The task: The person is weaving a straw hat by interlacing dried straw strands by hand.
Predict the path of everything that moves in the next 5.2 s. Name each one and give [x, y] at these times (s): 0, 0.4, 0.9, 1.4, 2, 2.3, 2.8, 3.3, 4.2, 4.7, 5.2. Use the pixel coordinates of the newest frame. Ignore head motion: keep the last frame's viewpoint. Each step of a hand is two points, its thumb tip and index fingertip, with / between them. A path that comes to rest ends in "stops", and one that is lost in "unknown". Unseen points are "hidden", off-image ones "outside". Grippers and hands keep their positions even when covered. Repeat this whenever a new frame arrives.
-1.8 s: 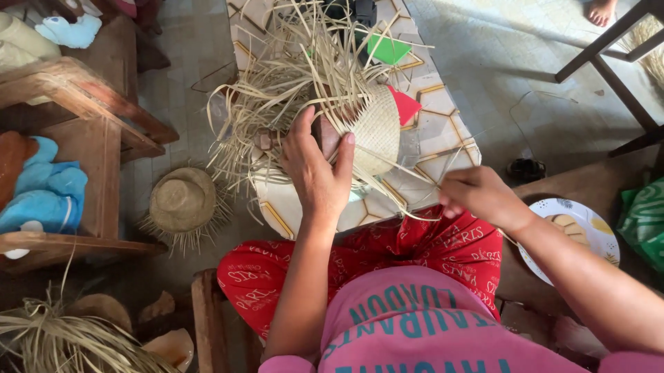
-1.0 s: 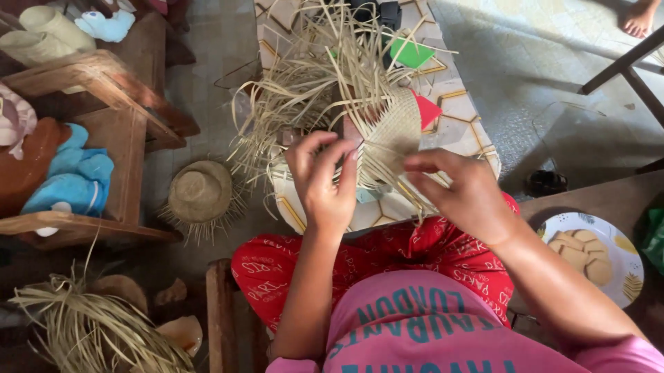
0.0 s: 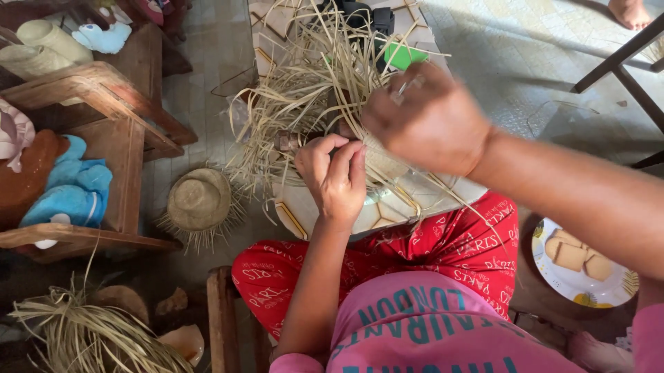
left hand: [364, 147]/[362, 144] [366, 147]/[370, 147] [366, 148]/[372, 146] [352, 148]/[339, 128] [366, 143]/[338, 119] [367, 144]/[339, 119] [359, 149]/[334, 121] [364, 160]/[360, 134] [370, 152]/[365, 150] [371, 152]/[370, 152] [371, 152]/[369, 153]
right hand: [383, 104]/[384, 108] [420, 82]/[420, 63] [377, 154]/[380, 159] [372, 138]/[388, 145] [395, 156]/[410, 164] [466, 194]/[476, 205] [457, 183]/[444, 158] [412, 187]/[405, 177] [392, 110]/[394, 116] [572, 40]/[572, 52] [375, 160]/[382, 164]

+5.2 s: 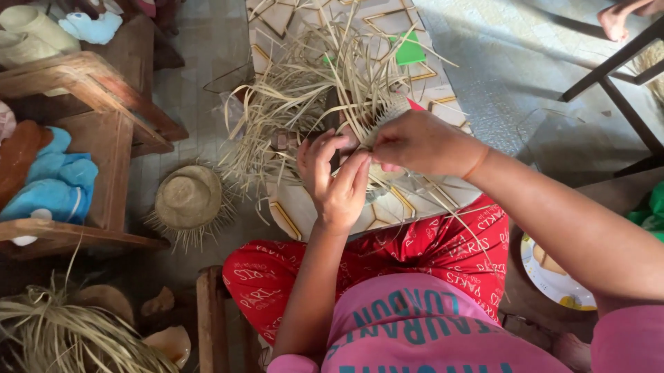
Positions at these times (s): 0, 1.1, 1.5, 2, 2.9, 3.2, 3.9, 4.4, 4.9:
left hand: [372, 152]/[370, 153] [355, 159]/[361, 150] [350, 161]/[356, 155] [356, 159]/[356, 157] [357, 161]/[355, 156] [358, 161]/[356, 159] [357, 158]/[359, 158] [354, 158]/[357, 164] [353, 163]/[353, 167]
right hand: [374, 160]/[381, 164] [424, 193]/[405, 189] [382, 179]/[375, 184] [361, 162]/[361, 155] [373, 108]/[371, 115] [475, 20]/[459, 4] [368, 167]/[373, 174] [379, 159]/[392, 160] [536, 186]/[534, 193]

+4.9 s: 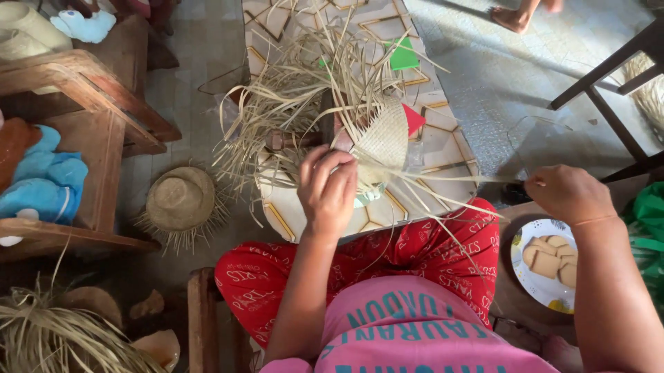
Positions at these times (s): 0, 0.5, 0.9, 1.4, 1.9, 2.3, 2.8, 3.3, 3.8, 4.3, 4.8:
left hand: [354, 162]/[354, 165] [353, 166]/[353, 164] [355, 165]/[355, 163] [355, 163]/[353, 165] [352, 166]/[351, 165] [356, 162]/[358, 164] [357, 163]/[359, 164] [355, 167]/[359, 168] [333, 172]/[308, 147] [352, 182]/[328, 162] [314, 204]/[384, 189]
right hand: [534, 186]/[533, 193] [382, 183]/[373, 177] [366, 176]/[371, 169] [352, 164]/[356, 167] [383, 100]/[390, 117] [464, 92]/[468, 93] [368, 180]/[376, 174] [443, 212]/[446, 223] [497, 209]/[488, 196] [387, 217]/[401, 191] [413, 253]/[416, 253]

